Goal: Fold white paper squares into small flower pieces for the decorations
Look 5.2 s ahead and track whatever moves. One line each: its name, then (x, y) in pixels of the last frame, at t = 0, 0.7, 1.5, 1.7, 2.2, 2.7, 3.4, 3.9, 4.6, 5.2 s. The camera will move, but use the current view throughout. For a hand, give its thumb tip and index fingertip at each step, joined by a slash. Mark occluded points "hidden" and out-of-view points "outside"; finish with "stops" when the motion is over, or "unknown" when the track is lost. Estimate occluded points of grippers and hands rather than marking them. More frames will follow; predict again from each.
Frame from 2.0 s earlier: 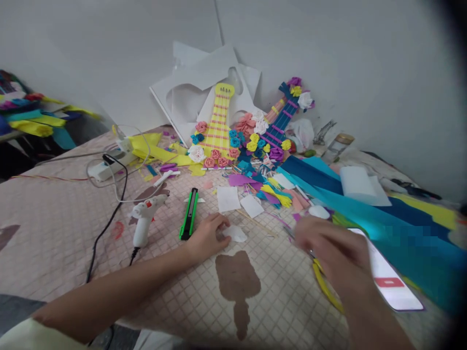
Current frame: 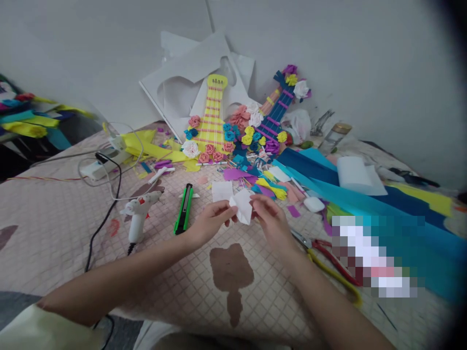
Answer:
white paper square (folded into a narrow strip): (242, 206) (229, 228) (224, 236) stops
left hand: (239, 208)/(237, 219) (236, 218)/(234, 225) (213, 240)/(217, 240) (216, 244)/(220, 245) (222, 245)/(220, 244) (221, 246)/(219, 247) (220, 244)/(221, 247) (221, 240)/(219, 244) (218, 241)/(218, 243) (219, 241)/(223, 231)
right hand: (253, 204)/(251, 199) (243, 224)/(236, 223) (236, 239)/(233, 240) (235, 240)/(234, 243) (235, 238)/(233, 240) stops

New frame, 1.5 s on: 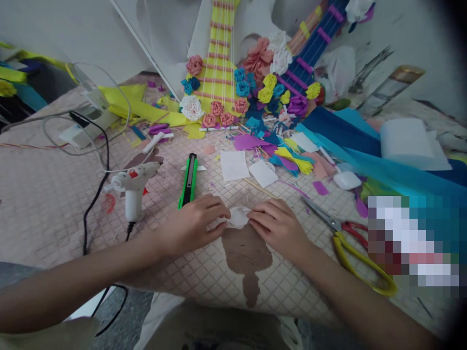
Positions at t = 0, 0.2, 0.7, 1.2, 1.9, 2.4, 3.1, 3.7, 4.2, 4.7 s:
left hand: (225, 221)/(230, 221) (228, 225)/(232, 226) (236, 226)/(232, 225) (234, 227)/(232, 227) (233, 225)/(234, 227) (234, 220)/(231, 224) (231, 221)/(230, 223) (232, 221)/(235, 210) (234, 221)/(237, 216) (234, 221)/(237, 216)

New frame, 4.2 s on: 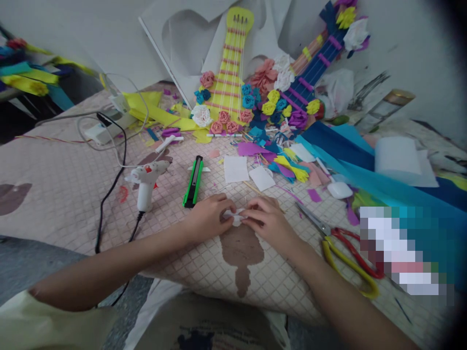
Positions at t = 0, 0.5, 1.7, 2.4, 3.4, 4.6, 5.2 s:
white paper square (folded into a narrow strip): (235, 217) (235, 217) (234, 215) (236, 211) (242, 204) (235, 186) (238, 193)
left hand: (231, 218)/(235, 214) (231, 218)/(235, 214) (234, 218)/(235, 216) (231, 211)/(232, 213) (241, 207)/(246, 204) (240, 189)/(239, 189) (238, 190)/(238, 194)
right hand: (244, 219)/(240, 217) (244, 220)/(241, 221) (241, 218)/(239, 215) (241, 211)/(240, 209) (248, 212)/(243, 205) (242, 192)/(242, 193) (248, 198)/(246, 197)

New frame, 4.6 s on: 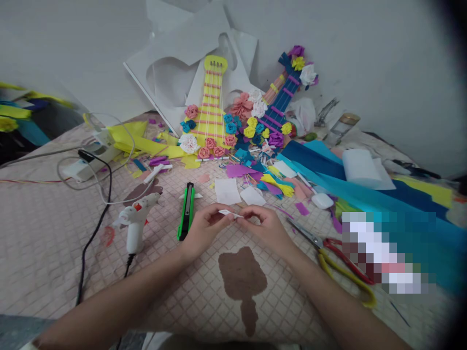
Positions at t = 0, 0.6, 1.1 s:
white paper square (folded into a narrow strip): (230, 214) (234, 220) (235, 224)
left hand: (235, 216)/(233, 216) (233, 218)/(233, 220) (241, 229)/(241, 222)
right hand: (237, 219)/(237, 220) (243, 224)/(241, 223) (243, 228)/(239, 229)

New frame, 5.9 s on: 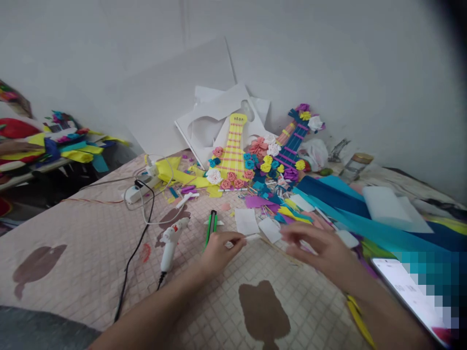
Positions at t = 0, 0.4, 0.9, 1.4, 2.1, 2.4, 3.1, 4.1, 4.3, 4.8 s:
white paper square (folded into a narrow strip): (239, 241) (250, 239) (240, 233) (223, 228) (218, 231) stops
white paper square: (270, 229) (270, 229) (270, 229) (270, 229) (270, 229) (270, 229) (269, 234) (259, 235) (255, 244) (259, 249)
green utility knife: (211, 228) (211, 228) (212, 245) (209, 239) stops
left hand: (245, 242)/(247, 244) (244, 242)/(247, 244) (225, 226)/(220, 224) (212, 236)/(209, 225) (213, 237)/(211, 223) (213, 238)/(213, 223) (253, 233)/(250, 220) (257, 237)/(257, 235) (256, 239)/(256, 245) (257, 246)/(254, 247)

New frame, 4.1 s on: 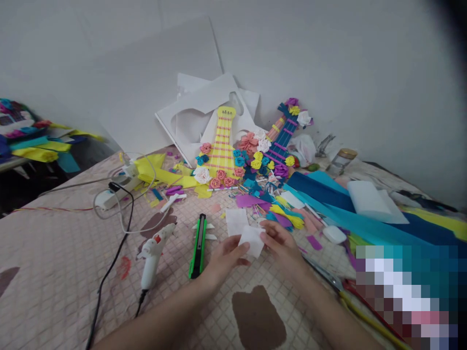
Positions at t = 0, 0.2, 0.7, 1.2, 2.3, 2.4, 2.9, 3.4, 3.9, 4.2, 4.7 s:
white paper square: (252, 241) (248, 251) (252, 257) (250, 245) (252, 238) (252, 239) (253, 241) (251, 240) (251, 239) (252, 241) (248, 245)
left hand: (250, 243)/(250, 240) (249, 247)/(249, 251) (250, 254)/(247, 254) (240, 247)/(241, 234) (246, 248)/(248, 244) (246, 247)/(247, 244) (248, 249)/(249, 246) (247, 247)/(247, 245) (246, 244)/(243, 246) (246, 246)/(242, 248) (252, 250)/(246, 238)
right hand: (262, 235)/(261, 225) (258, 239)/(256, 231) (263, 249)/(252, 248) (269, 247)/(256, 243) (266, 249)/(261, 244) (265, 249)/(261, 243) (263, 250)/(263, 249) (263, 247)/(262, 243) (263, 241)/(264, 240) (260, 244)/(263, 229) (258, 245)/(260, 234)

